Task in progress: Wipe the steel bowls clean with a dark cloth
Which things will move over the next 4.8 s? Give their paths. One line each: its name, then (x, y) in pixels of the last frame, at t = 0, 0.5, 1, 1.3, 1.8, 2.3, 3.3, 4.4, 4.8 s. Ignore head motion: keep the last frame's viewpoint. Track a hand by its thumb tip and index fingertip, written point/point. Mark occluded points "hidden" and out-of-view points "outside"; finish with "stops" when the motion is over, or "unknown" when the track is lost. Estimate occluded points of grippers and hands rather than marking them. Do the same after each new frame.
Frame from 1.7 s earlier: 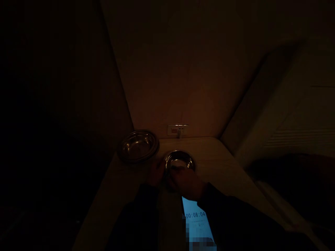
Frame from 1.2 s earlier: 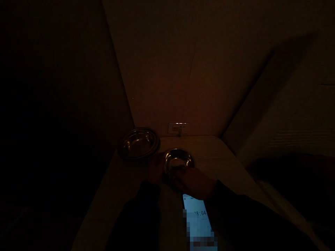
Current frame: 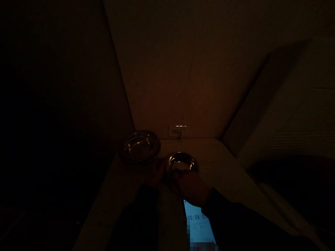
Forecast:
right hand: (172, 182)/(174, 177) (177, 186)/(175, 182) (175, 188)/(173, 180) (172, 181)/(174, 178) (175, 185)/(176, 184) (178, 188)/(177, 184) (170, 181)/(170, 180) (172, 189)/(171, 184) (177, 193)/(175, 184)

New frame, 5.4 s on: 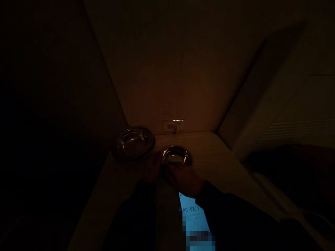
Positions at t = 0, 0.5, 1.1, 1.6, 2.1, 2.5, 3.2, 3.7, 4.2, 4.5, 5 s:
dark green cloth: (170, 172) (176, 174) (172, 175) (169, 174) (176, 174) (174, 175) (183, 163) (169, 152) (169, 159) (168, 163) (187, 138)
right hand: (165, 173)/(167, 168) (174, 182)/(172, 175) (172, 185)/(170, 176) (165, 174)/(168, 170) (172, 181)/(172, 176) (172, 183)/(171, 176) (185, 167)/(179, 162) (169, 156)/(163, 149) (167, 159)/(166, 156) (171, 169)/(166, 167) (186, 142)/(182, 140)

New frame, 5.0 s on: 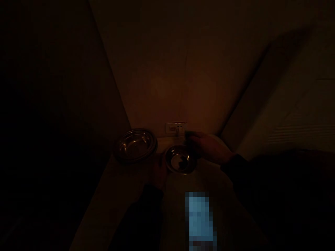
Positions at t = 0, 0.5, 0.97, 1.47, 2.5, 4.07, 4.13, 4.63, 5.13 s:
small steel bowl: (181, 160) (183, 159) (183, 159) (183, 159) (184, 158) (208, 148) (208, 147) stops
dark green cloth: (192, 142) (190, 148) (158, 173) (159, 183) (153, 183) stops
left hand: (164, 154)/(168, 153) (169, 160)/(167, 155) (151, 181)/(149, 169) (149, 198)/(150, 184) (172, 160)/(173, 164) (201, 150)/(199, 152) (201, 149)/(199, 152) (198, 147)/(199, 151) (199, 146)/(199, 150)
right hand: (191, 146)/(186, 144) (192, 142)/(188, 136) (166, 179)/(155, 171) (167, 223)/(150, 207) (198, 154)/(196, 151) (220, 143)/(218, 140) (219, 142)/(217, 139) (218, 141)/(216, 138) (218, 139)/(217, 136)

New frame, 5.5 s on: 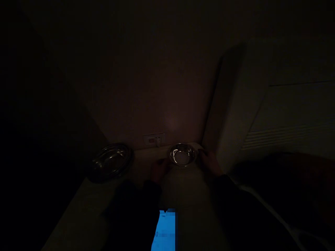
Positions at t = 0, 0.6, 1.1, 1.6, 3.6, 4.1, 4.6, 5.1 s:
dark green cloth: (122, 199) (122, 199) (122, 199) (131, 208) (128, 231) stops
wide steel bowl: (111, 161) (111, 161) (111, 161) (111, 161) (102, 166) (99, 166) (89, 169) (79, 170)
left hand: (168, 158)/(170, 162) (154, 198)/(158, 198) (152, 218)/(157, 226) (115, 213)/(109, 203) (84, 190)/(93, 178) (84, 189)/(96, 178) (72, 179)/(79, 175) (63, 177)/(78, 171)
right hand: (196, 150)/(197, 147) (180, 203)/(175, 195) (169, 208)/(163, 198) (145, 206)/(145, 199) unknown

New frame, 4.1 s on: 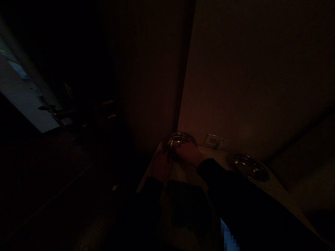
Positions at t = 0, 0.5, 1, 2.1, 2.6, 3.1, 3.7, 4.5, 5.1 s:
dark green cloth: (189, 206) (189, 206) (189, 206) (189, 206) (189, 206) (189, 206) (199, 192) (207, 190) (200, 174)
wide steel bowl: (181, 144) (179, 143) (181, 141) (208, 158) (222, 173) (226, 177) stops
left hand: (169, 157)/(174, 152) (167, 146)/(169, 145) (168, 142)/(170, 142) (193, 158)/(190, 150) (200, 165)/(198, 162) (189, 192)/(185, 181) (201, 186)/(198, 179) (194, 188)/(193, 174) (179, 149)/(178, 159)
right hand: (174, 154)/(173, 148) (179, 146)/(175, 143) (185, 152)/(180, 151) (234, 160)/(226, 158) (243, 174)/(236, 174) (243, 178)/(238, 177) (221, 199)/(215, 176) (234, 169)/(228, 160) (235, 168)/(229, 173)

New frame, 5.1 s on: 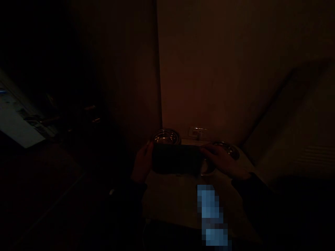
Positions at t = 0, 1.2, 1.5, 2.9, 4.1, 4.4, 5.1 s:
dark green cloth: (177, 160) (191, 167) (189, 168) (219, 150) (204, 158) (202, 163) (199, 165)
left hand: (154, 141)/(157, 149) (179, 163)/(177, 151) (177, 160)/(169, 147) (184, 145)/(184, 147) (187, 151)/(188, 150) stops
right hand: (199, 149)/(197, 154) (196, 153)/(192, 153) (197, 154)/(197, 148) (223, 145)/(219, 143) (210, 157)/(203, 151) (205, 157)/(201, 154) (200, 161)/(196, 157)

